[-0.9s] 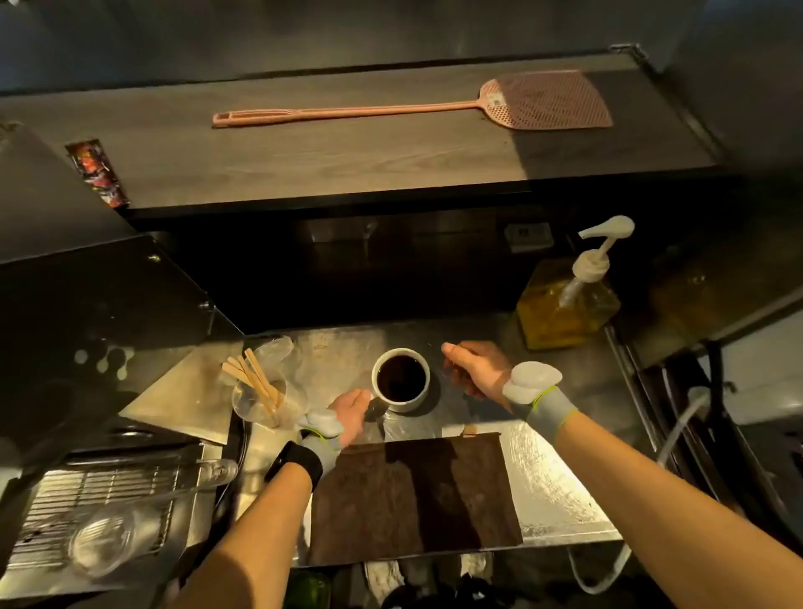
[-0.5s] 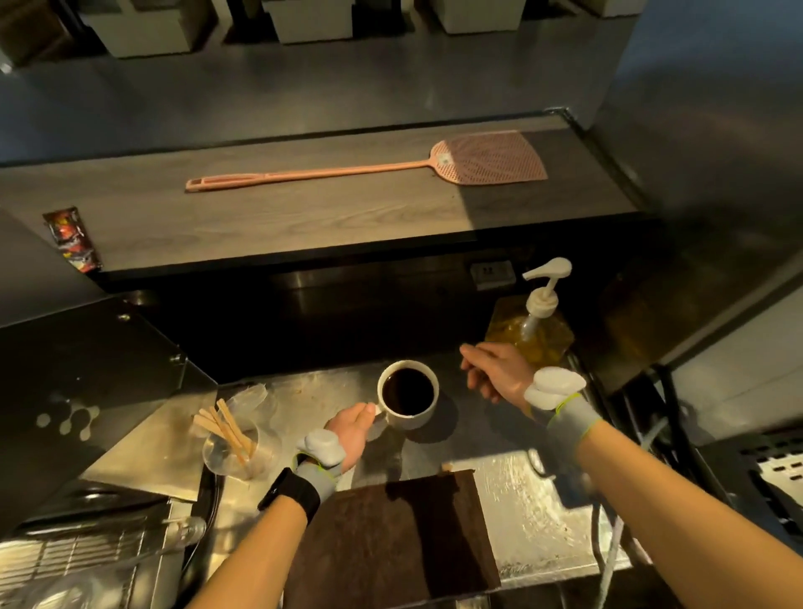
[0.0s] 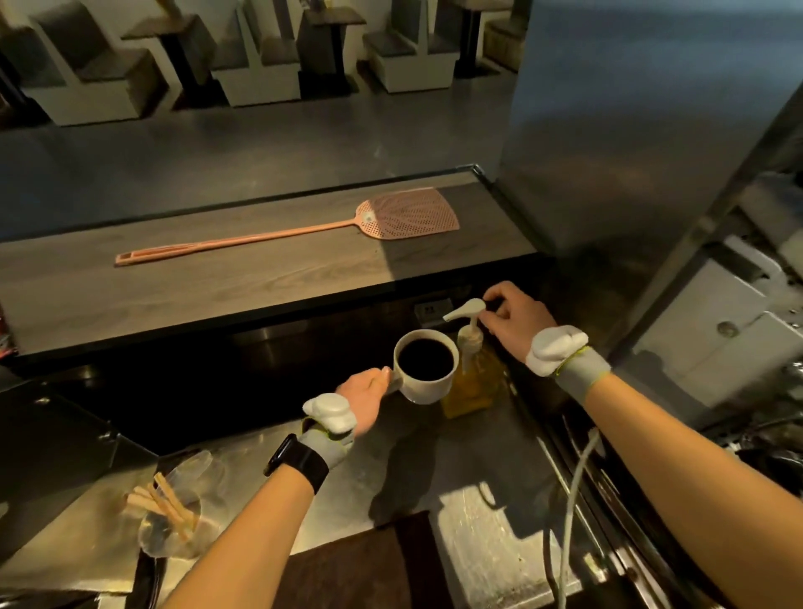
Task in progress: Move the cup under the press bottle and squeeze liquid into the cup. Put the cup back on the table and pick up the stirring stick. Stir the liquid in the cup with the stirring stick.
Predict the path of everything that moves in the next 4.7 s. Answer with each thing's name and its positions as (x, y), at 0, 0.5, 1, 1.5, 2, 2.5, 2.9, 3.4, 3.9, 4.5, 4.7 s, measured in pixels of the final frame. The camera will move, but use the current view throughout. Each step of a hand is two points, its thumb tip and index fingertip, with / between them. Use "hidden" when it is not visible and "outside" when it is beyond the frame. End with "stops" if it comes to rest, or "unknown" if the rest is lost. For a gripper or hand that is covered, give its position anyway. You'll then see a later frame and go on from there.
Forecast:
white cup of dark coffee: (425, 365) (433, 353) (437, 348) (435, 351) (388, 377) (292, 473) (254, 518) stops
wooden stirring stick: hidden hidden hidden hidden hidden hidden hidden hidden (178, 493) (192, 481) (185, 476)
left hand: (385, 368)/(391, 392) (393, 352)/(395, 373) (399, 344)/(402, 364) (395, 347)/(399, 369) (345, 380)/(347, 410) (253, 497)/(256, 525) (214, 559)/(218, 579) (211, 562)/(230, 568) (200, 565)/(214, 565) (208, 557)/(217, 563) (211, 555)/(221, 559)
right hand: (479, 310)/(481, 298) (483, 328)/(471, 288) (486, 343)/(470, 294) (483, 349)/(470, 295) (416, 359)/(416, 351) (340, 459)/(338, 457) (285, 478)/(281, 484) (180, 482)/(189, 485) (151, 473)/(156, 477) (178, 454)/(191, 459) (178, 457)/(196, 453)

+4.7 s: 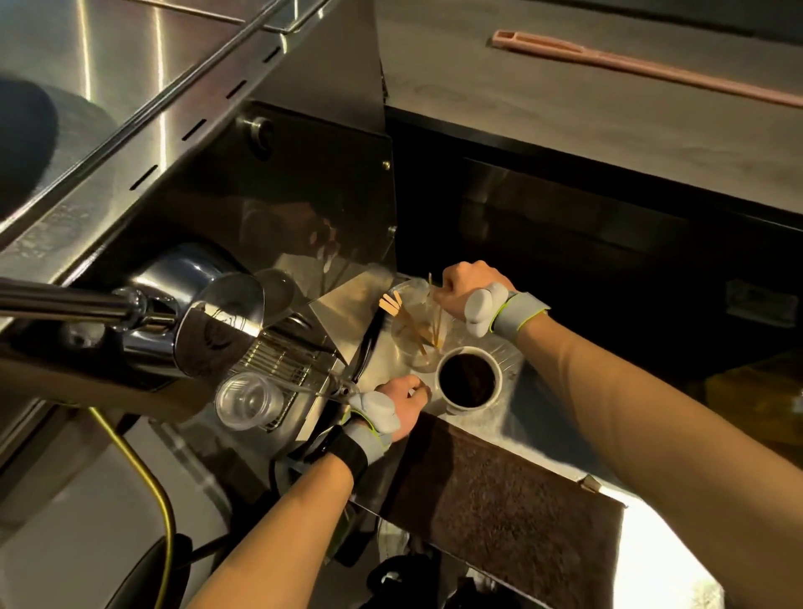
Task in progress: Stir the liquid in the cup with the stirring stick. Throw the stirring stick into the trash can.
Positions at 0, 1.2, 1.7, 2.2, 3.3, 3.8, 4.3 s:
wooden stirring stick: (433, 309) hidden hidden hidden (304, 582) (256, 591) (250, 603)
left hand: (424, 389)/(425, 395) (426, 403)/(416, 402) (423, 396)/(418, 395) (419, 404)/(415, 398) (256, 593)/outside outside outside

